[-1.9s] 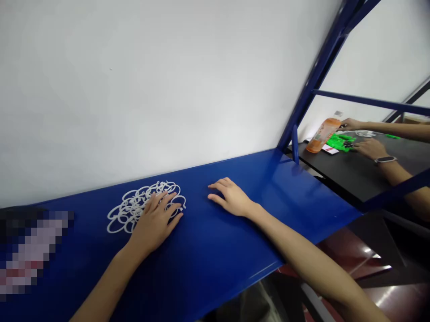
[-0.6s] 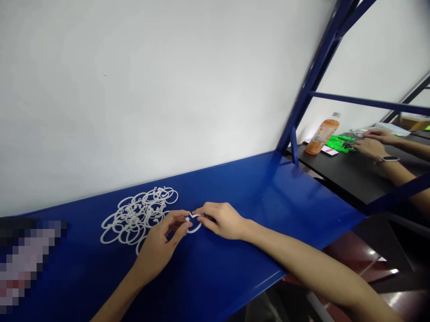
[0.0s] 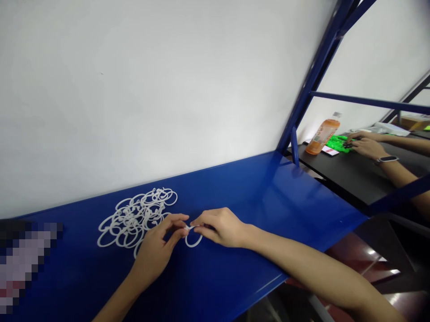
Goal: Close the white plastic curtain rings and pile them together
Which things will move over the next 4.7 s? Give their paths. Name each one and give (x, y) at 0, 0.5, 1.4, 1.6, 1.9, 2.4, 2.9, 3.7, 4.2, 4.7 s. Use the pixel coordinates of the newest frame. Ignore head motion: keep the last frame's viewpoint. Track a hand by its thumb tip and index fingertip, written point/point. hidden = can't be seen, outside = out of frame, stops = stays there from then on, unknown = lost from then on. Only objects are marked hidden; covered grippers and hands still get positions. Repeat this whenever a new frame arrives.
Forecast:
white plastic curtain ring: (193, 237) (193, 244) (236, 185) stops
white plastic curtain ring: hidden hidden (174, 215) (188, 220) (193, 225) (193, 237) (194, 240) (219, 190) (231, 184) (229, 183)
white plastic curtain ring: hidden hidden hidden hidden hidden hidden hidden hidden (184, 217) (194, 219)
left hand: (187, 227)/(186, 220) (183, 228)/(186, 234) (174, 223)/(175, 222) (180, 229)/(185, 229) (185, 233)/(192, 230) (181, 228)/(187, 221) (181, 227)/(187, 221) (179, 219)/(177, 203) (183, 226)/(186, 217) (186, 229)/(192, 228)
right hand: (196, 232)/(192, 229) (194, 241)/(191, 237) (232, 180)/(230, 177) (203, 210)/(198, 200) (198, 221)/(194, 215) (197, 231)/(195, 227) (196, 232)/(194, 234) (222, 185)/(220, 185) (236, 177)/(236, 176) (200, 216)/(197, 211)

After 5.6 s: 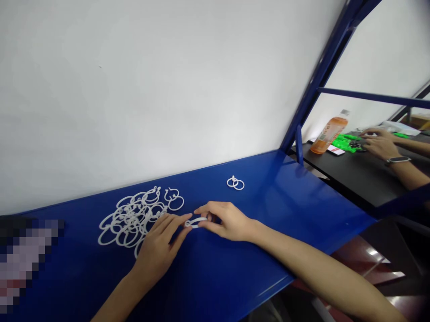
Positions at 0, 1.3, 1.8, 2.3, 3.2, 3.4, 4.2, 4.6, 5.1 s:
white plastic curtain ring: (197, 222) (236, 177) stops
white plastic curtain ring: (175, 202) (184, 217) (196, 222) (195, 221) (200, 223) (202, 233) (198, 232) (198, 243) (199, 228)
left hand: (188, 227)/(192, 217) (184, 225)/(187, 222) (187, 228)/(193, 227) (190, 230)/(192, 224) (193, 231)/(194, 223) (188, 231)/(194, 216) (190, 230)/(194, 223) (190, 233)/(192, 234) (193, 234)/(190, 225)
right hand: (199, 227)/(194, 213) (240, 173)/(238, 171) (239, 174)/(238, 174) (239, 173)/(236, 173) (203, 217)/(201, 216) (201, 225)/(197, 225) (200, 224)/(195, 223) (199, 235)/(197, 239) (200, 221)/(199, 221)

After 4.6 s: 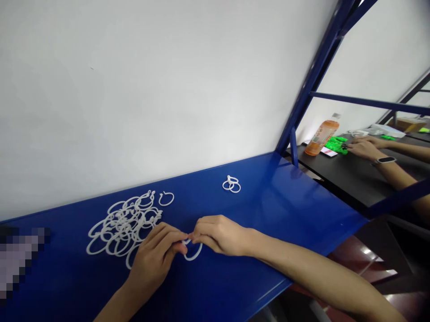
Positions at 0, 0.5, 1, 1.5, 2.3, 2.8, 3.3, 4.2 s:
white plastic curtain ring: (193, 250) (194, 233) (195, 233) (189, 229) (232, 175) stops
white plastic curtain ring: (166, 199) (166, 199) (166, 199) (166, 199) (167, 198) (193, 215) (192, 216) (205, 224)
left hand: (184, 239)/(187, 240) (188, 240)/(185, 230) (192, 238)/(191, 241) (190, 238)/(192, 237) (177, 214)/(174, 204) (196, 226)/(201, 221) (194, 223)/(193, 225) (196, 222)/(195, 213)
right hand: (194, 241)/(192, 245) (195, 226)/(194, 226) (194, 225)/(196, 225) (197, 226)/(191, 222) (239, 174)/(237, 174) (238, 177)/(236, 178) (238, 168)/(237, 169) (202, 219)/(200, 220)

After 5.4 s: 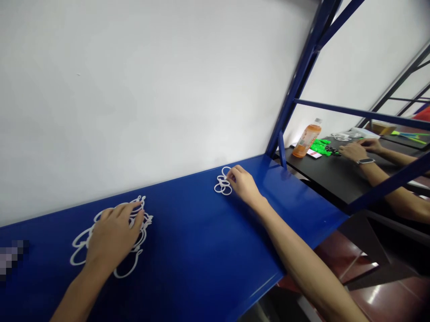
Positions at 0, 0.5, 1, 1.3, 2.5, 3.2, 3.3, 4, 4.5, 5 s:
white plastic curtain ring: (227, 172) (229, 182) stops
white plastic curtain ring: hidden hidden (156, 207) (178, 213) (179, 222) (193, 233) (191, 232) (190, 234) (218, 182) (234, 186)
left hand: (144, 212)/(143, 205) (140, 213)/(139, 214) (158, 215)/(159, 213) (178, 226)/(185, 227) (188, 226)/(181, 215) (184, 225)/(186, 228) (184, 224)/(186, 225) (180, 225)/(184, 230) (156, 226)/(159, 216) (152, 224)/(156, 215)
right hand: (227, 179)/(226, 180) (234, 184)/(230, 184) (239, 178)/(232, 176) (197, 209)/(194, 201) (185, 228)/(189, 218) (190, 226)/(189, 231) (191, 223)/(190, 227) (190, 228)/(190, 232) (217, 185)/(216, 185) (234, 190)/(234, 190)

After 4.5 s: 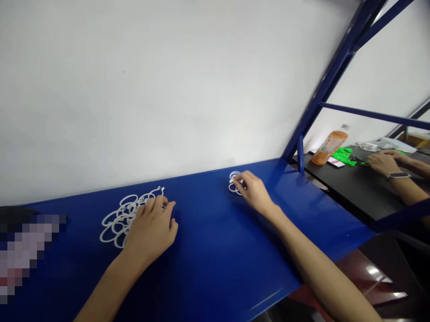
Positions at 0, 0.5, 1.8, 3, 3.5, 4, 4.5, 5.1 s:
white plastic curtain ring: (237, 180) (251, 186) stops
white plastic curtain ring: hidden hidden (200, 220) (209, 233) (234, 187) (244, 191) stops
white plastic curtain ring: hidden hidden (166, 225) hidden (185, 217) (186, 220) (192, 217) (206, 226)
left hand: (174, 216)/(177, 207) (170, 214)/(173, 206) (203, 221)/(201, 218) (197, 218)/(199, 226) (190, 220)/(194, 213) (184, 226)/(196, 215) (195, 222)/(200, 218) (202, 221)/(203, 218)
right hand: (234, 183)/(232, 184) (248, 190)/(249, 190) (208, 227)/(206, 223) (207, 226)/(203, 230) (234, 187)/(226, 186) (245, 186)/(240, 186) (229, 191)/(225, 188) (207, 220)/(204, 218)

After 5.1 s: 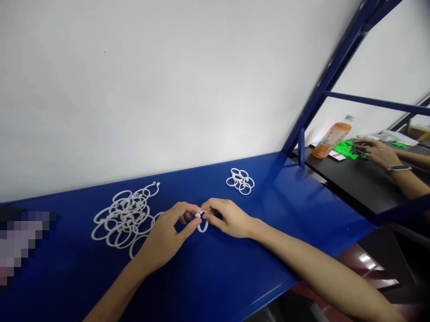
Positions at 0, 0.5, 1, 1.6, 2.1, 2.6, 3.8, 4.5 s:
white plastic curtain ring: (202, 223) (203, 231) (202, 230) (205, 221) (245, 187) (234, 189) stops
white plastic curtain ring: (151, 190) (151, 190) (151, 190) (151, 190) (163, 199) (172, 207) (203, 233) (204, 224)
left hand: (198, 217)/(200, 215) (194, 218)/(196, 228) (193, 217)/(195, 226) (193, 213)/(191, 209) (176, 206)/(172, 205) (179, 208)/(182, 199) (194, 219)/(197, 222) (194, 214)/(196, 214)
right hand: (204, 216)/(201, 214) (204, 224)/(206, 226) (204, 224)/(205, 227) (208, 212)/(205, 214) (241, 176)/(238, 177) (233, 178)/(230, 179) (204, 226)/(203, 228) (204, 218)/(202, 218)

